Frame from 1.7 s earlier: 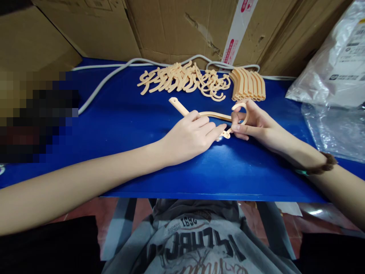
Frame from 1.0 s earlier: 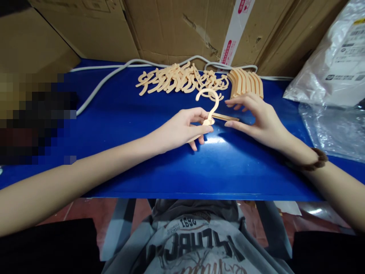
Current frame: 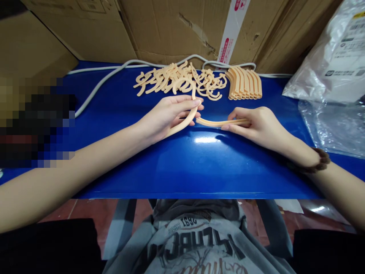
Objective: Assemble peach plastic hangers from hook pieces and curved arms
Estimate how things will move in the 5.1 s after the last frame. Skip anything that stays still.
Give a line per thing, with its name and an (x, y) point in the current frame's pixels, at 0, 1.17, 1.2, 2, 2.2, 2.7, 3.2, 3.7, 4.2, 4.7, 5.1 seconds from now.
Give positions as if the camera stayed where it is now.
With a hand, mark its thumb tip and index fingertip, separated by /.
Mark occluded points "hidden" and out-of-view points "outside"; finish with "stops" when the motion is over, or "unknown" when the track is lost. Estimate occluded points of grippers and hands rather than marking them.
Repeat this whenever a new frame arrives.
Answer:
peach hanger hook: (194, 82) (204, 91) (204, 91) (206, 94) (210, 97) (212, 103) (213, 103) (216, 100) (212, 95) (210, 94) (217, 105)
peach curved hanger arm: (179, 127) (178, 131) (178, 131) (181, 132) (182, 133) (181, 135) (182, 137) (182, 137) (183, 136) (183, 136) (184, 140)
peach curved hanger arm: (222, 123) (223, 126) (223, 126) (227, 128) (227, 129) (229, 130) (229, 129) (229, 132) (228, 134) (228, 133) (232, 130)
left hand: (201, 103)/(205, 104) (205, 112)/(209, 110) (205, 112)/(209, 110) (207, 112)/(212, 115) (209, 115)/(215, 118) (210, 117)/(217, 121) (211, 123)/(216, 124) (212, 125)/(213, 130) (210, 122)/(212, 124) (207, 119)/(215, 121) (211, 125)/(220, 130)
right hand: (223, 125)/(229, 126) (223, 125)/(216, 126) (223, 126)/(215, 125) (220, 131)/(215, 129) (220, 131)/(216, 129) (220, 131)/(213, 126) (221, 130)/(213, 126) (219, 135)/(211, 128) (219, 135)/(209, 125) (219, 132)/(211, 125) (222, 131)/(217, 127)

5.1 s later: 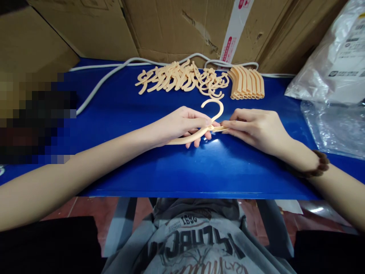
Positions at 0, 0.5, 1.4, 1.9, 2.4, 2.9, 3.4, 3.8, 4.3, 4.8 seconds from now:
peach hanger hook: (219, 104) (215, 96) (217, 99) (216, 94) (199, 82) (213, 97) (213, 100) (213, 99) (210, 96) (214, 100)
peach curved hanger arm: (186, 139) (185, 136) (185, 138) (185, 135) (180, 126) (185, 138) stops
left hand: (213, 125)/(221, 130) (212, 118)/(218, 122) (215, 125)/(216, 132) (214, 121)/(216, 128) (201, 99)/(207, 104) (215, 118)/(219, 121) (213, 119)/(219, 122) (213, 121)/(216, 127) (212, 116)/(214, 125) (213, 121)/(219, 125)

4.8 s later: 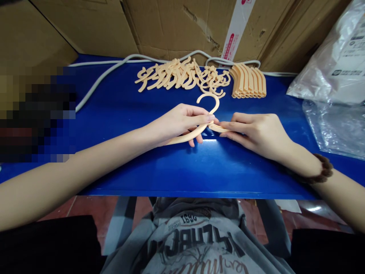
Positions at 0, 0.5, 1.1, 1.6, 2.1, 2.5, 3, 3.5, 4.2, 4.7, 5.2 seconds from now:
left hand: (214, 119)/(220, 124) (212, 122)/(216, 130) (211, 123)/(214, 130) (211, 120)/(216, 127) (212, 125)/(213, 132) (214, 124)/(214, 132) (213, 125)/(213, 132) (211, 120)/(215, 128) (214, 121)/(216, 129) stops

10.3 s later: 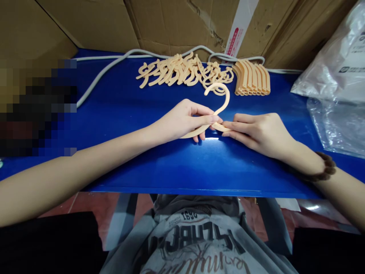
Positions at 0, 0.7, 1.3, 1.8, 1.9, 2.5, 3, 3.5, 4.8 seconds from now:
peach hanger hook: (226, 91) (226, 89) (224, 89) (227, 97) (231, 99) (229, 97) (223, 99) (226, 105) (237, 116)
peach curved hanger arm: (193, 134) (194, 133) (191, 135) (181, 135) (181, 132) (181, 121) (183, 125) (186, 126) (237, 133)
peach curved hanger arm: (235, 132) (234, 135) (233, 134) (234, 135) (235, 136) (238, 124) (230, 105) (235, 110) (238, 106)
left hand: (218, 120)/(220, 128) (215, 116)/(221, 125) (212, 118)/(219, 129) (211, 123)/(204, 136) (208, 126)/(202, 130) (216, 131)/(203, 125) (222, 136)/(204, 130) (224, 145)/(207, 135) (220, 133)/(212, 130)
right hand: (226, 133)/(216, 126) (223, 134)/(220, 136) (221, 135)/(221, 140) (223, 138)/(215, 135) (224, 139)/(214, 134) (231, 129)/(224, 120) (240, 119)/(228, 115) (233, 127)/(222, 124) (248, 110)/(243, 118)

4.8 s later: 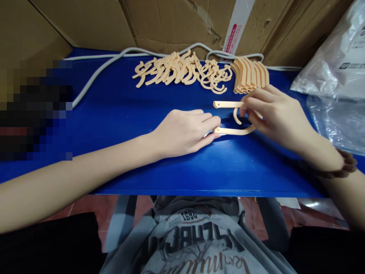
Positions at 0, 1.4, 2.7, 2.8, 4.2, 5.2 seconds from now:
peach hanger hook: (236, 115) (233, 114) (235, 108) (236, 107) (244, 102) (241, 104)
peach curved hanger arm: (237, 104) (233, 111) (239, 103) (240, 102) (250, 94) (246, 97)
small peach plastic clip hook: (145, 70) (145, 70) (145, 67) (145, 68) (204, 93) (207, 115)
left hand: (219, 132)/(211, 129) (208, 118)/(213, 115) (170, 82)/(153, 70) (154, 65)/(142, 69) (195, 86)/(196, 95) (203, 119)/(202, 118)
right hand: (247, 109)/(242, 116) (233, 119)/(226, 113) (223, 135)/(221, 130) (223, 135)/(221, 130) (227, 127)/(222, 117) (225, 128)/(223, 123)

